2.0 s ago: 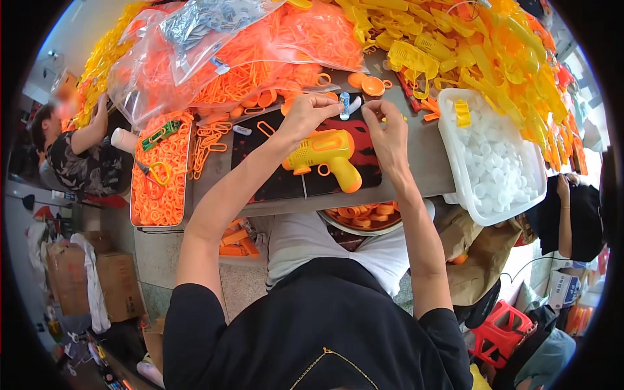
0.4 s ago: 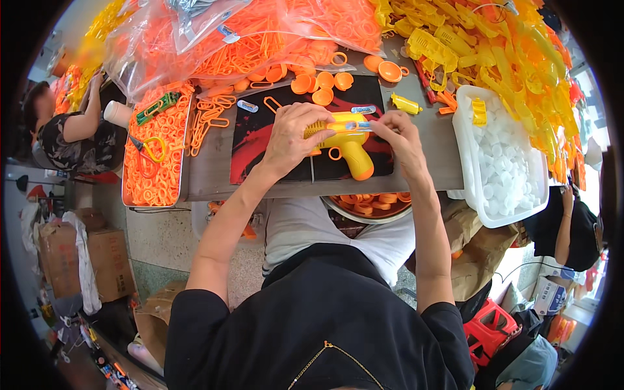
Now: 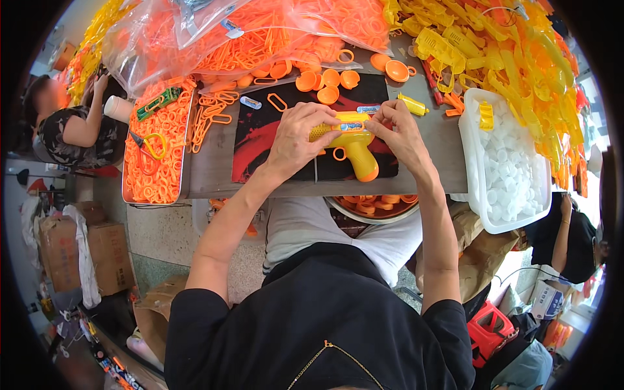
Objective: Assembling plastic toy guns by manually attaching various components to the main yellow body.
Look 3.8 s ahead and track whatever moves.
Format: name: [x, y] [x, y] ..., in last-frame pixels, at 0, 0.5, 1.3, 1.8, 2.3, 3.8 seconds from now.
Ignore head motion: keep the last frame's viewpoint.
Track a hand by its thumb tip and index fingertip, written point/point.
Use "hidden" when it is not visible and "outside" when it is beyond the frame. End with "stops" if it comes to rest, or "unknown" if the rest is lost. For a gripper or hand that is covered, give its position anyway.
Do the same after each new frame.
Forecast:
assembled yellow and orange toy gun: [351, 139] [352, 138] [357, 143] [470, 272] hidden hidden
left hand: [337, 136]/[334, 124] [336, 135]/[333, 124] [335, 140]/[336, 128] [307, 161]/[312, 152] [294, 164]/[297, 154] [307, 147]/[297, 121]
right hand: [366, 123]/[377, 125] [368, 144]/[354, 129] [350, 149]/[355, 120] [476, 261]/[488, 261] [407, 175]/[405, 168] [362, 88]/[363, 81]

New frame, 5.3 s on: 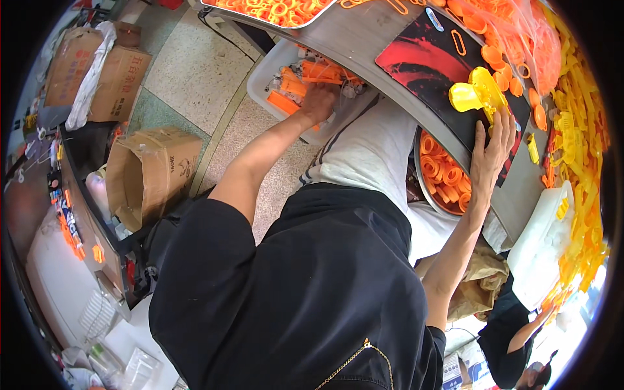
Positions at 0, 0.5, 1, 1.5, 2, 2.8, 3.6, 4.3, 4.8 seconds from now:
yellow toy gun half shell: [482, 94] [480, 93] [485, 102] [485, 102] [485, 102] [468, 85] [479, 91] stops
white motor unit with wired orange battery box: hidden [323, 93] [356, 109] [412, 153] [508, 199] [515, 160] [504, 158] [480, 135] [489, 140]
left hand: [330, 105]/[333, 98] [327, 112]/[323, 92] [349, 115]/[368, 86] [397, 176]/[432, 128] [468, 82]/[468, 69] [463, 86]/[471, 66] [473, 87]/[483, 73] [466, 79]/[478, 62] [475, 96]/[470, 90]
right hand: [483, 124]/[497, 110] [480, 123]/[496, 109] [413, 132]/[420, 115] [440, 140]/[439, 130] [542, 222]/[534, 210] [488, 117]/[485, 113] [482, 116]/[486, 121] [473, 104]/[478, 117] [502, 180]/[510, 176]

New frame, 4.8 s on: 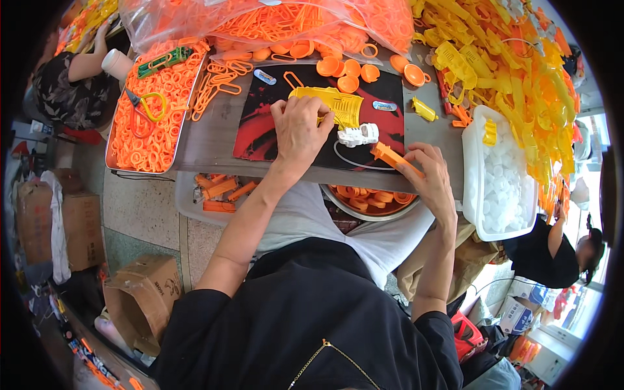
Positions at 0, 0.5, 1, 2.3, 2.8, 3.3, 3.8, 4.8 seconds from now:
yellow toy gun half shell: [330, 105] [315, 103] [333, 107] [335, 108] [331, 88] [319, 78] [309, 68] [323, 84]
white motor unit with wired orange battery box: [369, 141] [374, 131] [371, 140] [357, 130] [345, 107] [319, 90] [304, 75] [329, 97]
left hand: [332, 116]/[324, 114] [365, 130]/[361, 101] [347, 150]/[361, 133] [301, 125]/[314, 105] [317, 104]/[314, 86] [294, 98]/[293, 80] [283, 87]/[281, 70] [301, 103]/[302, 86]
right hand: [402, 165]/[409, 154] [408, 151]/[410, 149] [395, 136]/[410, 125] [366, 141]/[361, 119] [421, 148]/[423, 134] [413, 141]/[410, 134] [409, 130]/[409, 128] [437, 166]/[435, 158]

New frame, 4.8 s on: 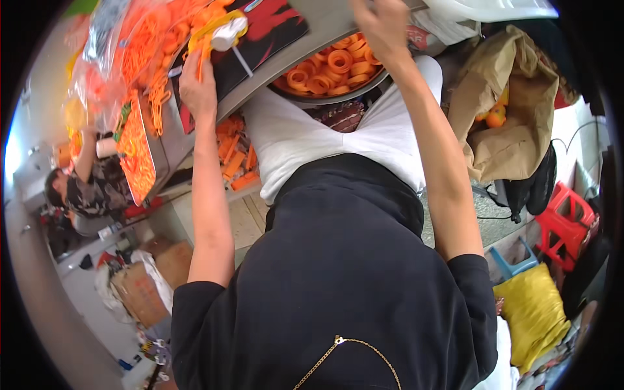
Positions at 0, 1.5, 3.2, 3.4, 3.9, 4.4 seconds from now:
white motor unit with wired orange battery box: [224, 36] [237, 32] hidden [240, 29] stops
metal basin of orange rings: [330, 70] [351, 67] [350, 68] [352, 68] [353, 64] [357, 59]
right hand: outside [380, 75]/[380, 74] [372, 74]/[372, 71] [372, 73]/[371, 71] [356, 63]/[356, 67] [341, 52]/[336, 51]

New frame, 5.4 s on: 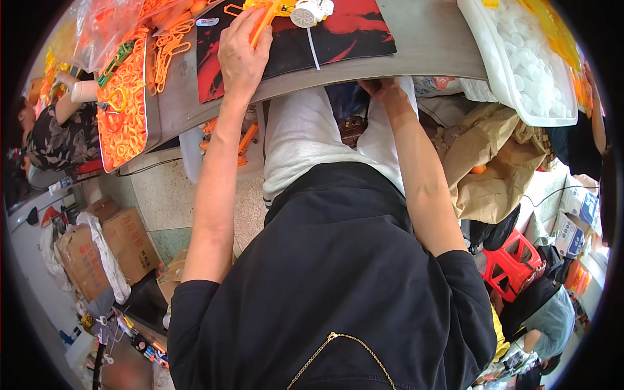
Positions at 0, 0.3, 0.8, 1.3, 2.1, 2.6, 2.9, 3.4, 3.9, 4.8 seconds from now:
metal basin of orange rings: hidden hidden hidden hidden [364, 82] [366, 90] [368, 102] [369, 109] [362, 105] [362, 105]
right hand: [375, 57]/[366, 56] [372, 53]/[364, 53] [382, 55]/[368, 51] [369, 55]/[361, 57] [358, 74]/[354, 66] [378, 88]/[375, 87] [391, 104]/[394, 101] [405, 115]/[424, 99] [401, 125]/[424, 107] outside

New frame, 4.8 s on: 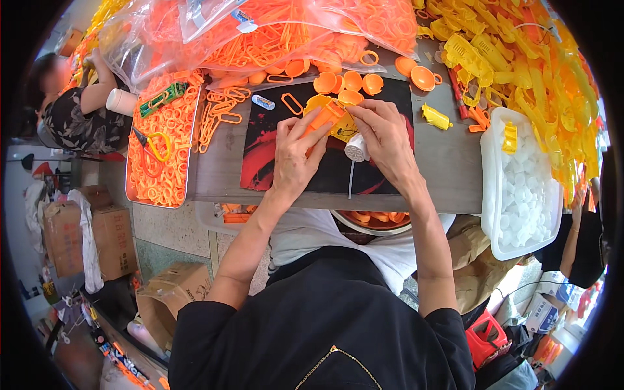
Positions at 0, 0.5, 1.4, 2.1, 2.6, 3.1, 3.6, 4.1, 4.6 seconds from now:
yellow toy gun half shell: [333, 117] [331, 128] [330, 130] [351, 138] [357, 138] [349, 136] [350, 138] [354, 130] [361, 131]
white motor unit with wired orange battery box: [355, 145] [359, 156] [357, 160] [378, 152] [374, 146] [374, 127] [333, 111] [347, 105] [354, 107]
left hand: [324, 140]/[330, 123] [327, 156]/[331, 137] [330, 157]/[334, 138] [344, 140]/[350, 125] [349, 143]/[351, 131] [343, 130]/[347, 110] [346, 125]/[348, 99] [353, 124]/[346, 100] [356, 124]/[350, 96]
right hand: [359, 123]/[353, 109] [354, 127]/[347, 117] [350, 129]/[342, 114] [375, 164]/[377, 140] [390, 129]/[391, 132] [381, 133]/[382, 134] [352, 179]/[370, 155] [358, 159]/[366, 153] [356, 164]/[361, 160]

